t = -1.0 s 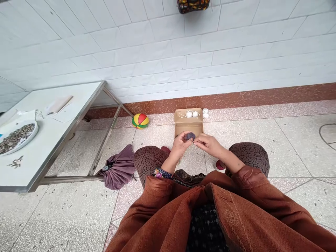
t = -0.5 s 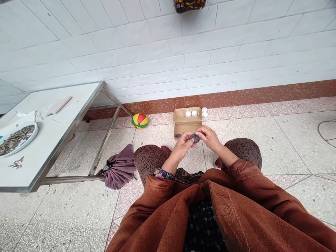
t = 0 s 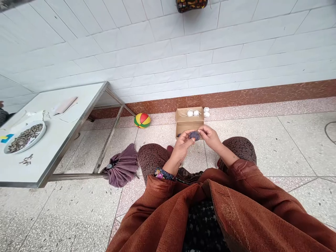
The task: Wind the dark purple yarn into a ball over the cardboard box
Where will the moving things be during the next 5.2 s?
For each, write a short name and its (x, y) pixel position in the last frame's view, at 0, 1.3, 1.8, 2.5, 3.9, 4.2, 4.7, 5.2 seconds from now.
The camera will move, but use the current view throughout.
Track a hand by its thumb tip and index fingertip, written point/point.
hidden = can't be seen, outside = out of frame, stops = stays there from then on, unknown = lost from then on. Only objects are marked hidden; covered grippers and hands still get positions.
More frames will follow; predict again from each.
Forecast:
dark purple yarn ball: (194, 135) (190, 120) (187, 117) (190, 120) (190, 122) (191, 121) (194, 124) (191, 123)
left hand: (196, 138)/(194, 132) (193, 123)/(188, 118) (191, 119)/(184, 115) (194, 123)/(189, 118) (193, 124)/(188, 120) (192, 124)/(189, 120) (195, 126)/(192, 122) (194, 127)/(188, 122)
right hand: (198, 130)/(198, 134) (189, 115)/(190, 119) (188, 124)/(189, 126) (193, 122)/(193, 124) (192, 123)/(192, 126) (194, 122)/(194, 125) (195, 118)/(195, 121) (193, 122)/(192, 125)

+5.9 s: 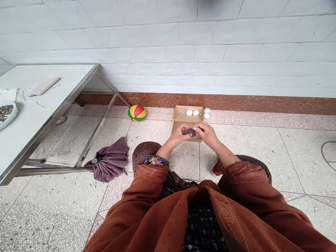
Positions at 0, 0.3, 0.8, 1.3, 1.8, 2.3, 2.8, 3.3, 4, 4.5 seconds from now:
dark purple yarn ball: (191, 132) (187, 127) (193, 132) (186, 130) (187, 129) (190, 133) (191, 133) (191, 131) (184, 128) (188, 128)
left hand: (194, 136)/(188, 130) (189, 129)/(184, 126) (193, 134)/(190, 129) (190, 132)/(184, 128) (187, 130)/(189, 124) (193, 134)/(196, 130) (190, 131)/(193, 125) (189, 131)/(193, 126) (185, 130)/(185, 124) (188, 130)/(187, 123)
right hand: (192, 128)/(192, 131) (189, 133)/(190, 137) (194, 126)/(194, 129) (190, 133)/(190, 135) (191, 131)/(190, 134) (192, 128)/(193, 131) (193, 127)/(193, 130) (191, 127)/(193, 131) (190, 136)/(190, 138) (188, 121)/(190, 124)

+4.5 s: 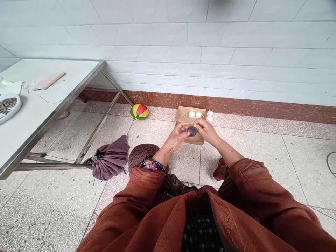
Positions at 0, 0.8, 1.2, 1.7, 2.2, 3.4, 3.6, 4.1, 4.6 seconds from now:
dark purple yarn ball: (192, 131) (196, 127) (193, 126) (193, 122) (196, 123) (193, 123) (198, 130) (193, 124) (199, 132)
left hand: (191, 133)/(190, 126) (197, 132)/(194, 122) (196, 130)/(191, 124) (194, 125)/(190, 120) (196, 127)/(192, 121) (195, 127)/(192, 117) (199, 135)/(199, 121) (194, 126)/(194, 121) (200, 137)/(200, 120)
right hand: (192, 124)/(193, 127) (196, 123)/(197, 126) (195, 126)/(195, 130) (193, 130)/(194, 133) (193, 128)/(195, 133) (194, 130)/(194, 132) (198, 123)/(198, 127) (197, 130)/(196, 129) (197, 123)/(198, 126)

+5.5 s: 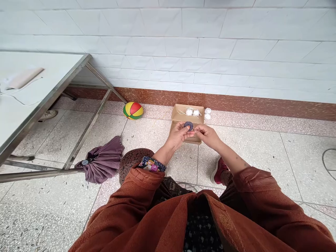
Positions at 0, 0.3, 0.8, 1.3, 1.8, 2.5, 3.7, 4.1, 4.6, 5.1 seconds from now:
dark purple yarn ball: (188, 126) (194, 133) (192, 128) (198, 134) (195, 132) (196, 131) (193, 127) (195, 132) (195, 131) (191, 127)
left hand: (192, 127)/(187, 124) (198, 136)/(194, 132) (193, 129)/(191, 125) (199, 139)/(195, 126) (199, 137)/(194, 130) (196, 133)/(193, 127) (193, 130)/(190, 125) (198, 136)/(194, 130) (197, 133)/(192, 130) (192, 129)/(191, 123)
right hand: (194, 132)/(193, 133) (195, 129)/(196, 132) (193, 132)/(194, 134) (196, 126)/(197, 129) (197, 126)/(198, 129) (197, 125)/(198, 130) (194, 129)/(194, 133) (199, 124)/(200, 128) (196, 125)/(197, 129) (192, 132)/(193, 135)

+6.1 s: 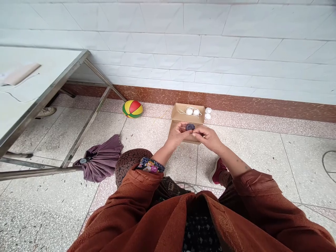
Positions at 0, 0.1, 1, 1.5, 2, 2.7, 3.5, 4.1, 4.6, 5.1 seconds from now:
dark purple yarn ball: (190, 127) (192, 130) (196, 134) (190, 128) (193, 129) (190, 127) (186, 125) (189, 128) (189, 127) (193, 129)
left hand: (194, 132)/(189, 125) (196, 134)/(191, 126) (198, 140)/(195, 129) (194, 132)/(190, 126) (193, 133)/(192, 125) (192, 130)/(189, 123) (189, 128)/(187, 122) (191, 131)/(189, 124) (190, 131)/(188, 124) (193, 134)/(191, 123)
right hand: (192, 134)/(192, 136) (194, 131)/(194, 134) (196, 127)/(197, 130) (191, 135)/(192, 138) (193, 132)/(194, 134) (192, 133)/(192, 135) (189, 138)/(189, 140) (189, 137)/(191, 141) (190, 136)/(191, 140) (193, 133)/(194, 136)

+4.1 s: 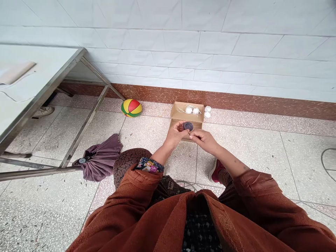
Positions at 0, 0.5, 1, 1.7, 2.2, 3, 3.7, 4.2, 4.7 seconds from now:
dark purple yarn ball: (188, 127) (188, 126) (192, 129) (191, 128) (196, 135) (198, 138) (193, 131) (194, 132) (187, 128)
left hand: (191, 130)/(188, 123) (190, 130)/(187, 123) (193, 133)/(190, 122) (192, 132)/(187, 120) (197, 142)/(196, 126) (199, 143)/(200, 125) (196, 133)/(197, 127) (194, 133)/(199, 127) (192, 132)/(189, 125)
right hand: (189, 136)/(190, 140) (189, 135)/(191, 139) (193, 132)/(193, 135) (192, 133)/(192, 136) (197, 125)/(198, 128) (195, 125)/(198, 129) (194, 129)/(195, 131) (195, 127)/(197, 131) (190, 136)/(191, 138)

